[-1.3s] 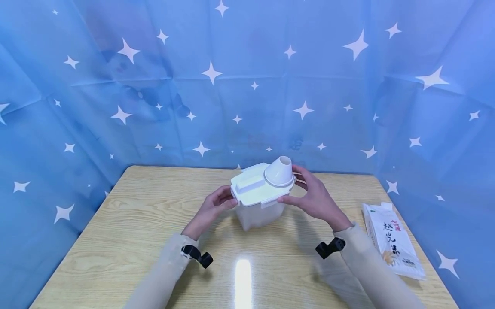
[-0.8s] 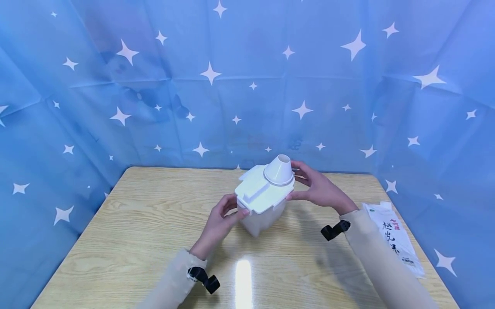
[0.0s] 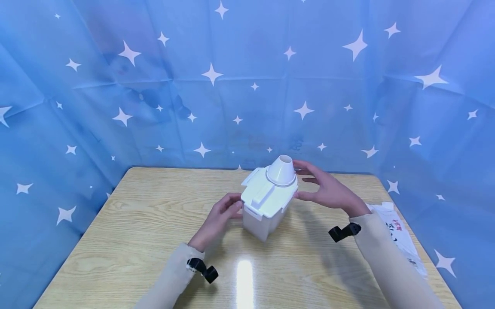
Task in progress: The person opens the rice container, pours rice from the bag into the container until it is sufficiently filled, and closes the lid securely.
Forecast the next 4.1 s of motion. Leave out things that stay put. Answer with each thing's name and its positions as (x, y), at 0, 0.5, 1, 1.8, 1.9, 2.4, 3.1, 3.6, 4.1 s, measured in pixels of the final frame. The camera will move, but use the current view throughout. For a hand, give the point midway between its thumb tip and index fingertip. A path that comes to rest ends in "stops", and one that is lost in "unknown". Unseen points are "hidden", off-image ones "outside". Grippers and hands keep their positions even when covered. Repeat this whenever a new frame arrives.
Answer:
left hand: (250, 199) (254, 183) (266, 183) (262, 186) (261, 186) (260, 189) (259, 187) stops
right hand: (298, 178) (296, 188) (279, 211) (287, 210) (289, 208) (298, 200) (305, 190) (299, 194) (301, 190)

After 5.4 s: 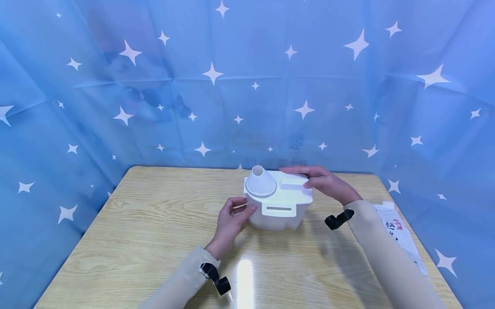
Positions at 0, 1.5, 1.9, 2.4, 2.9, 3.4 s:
left hand: (257, 202) (267, 197) stops
right hand: (300, 179) (303, 194) stops

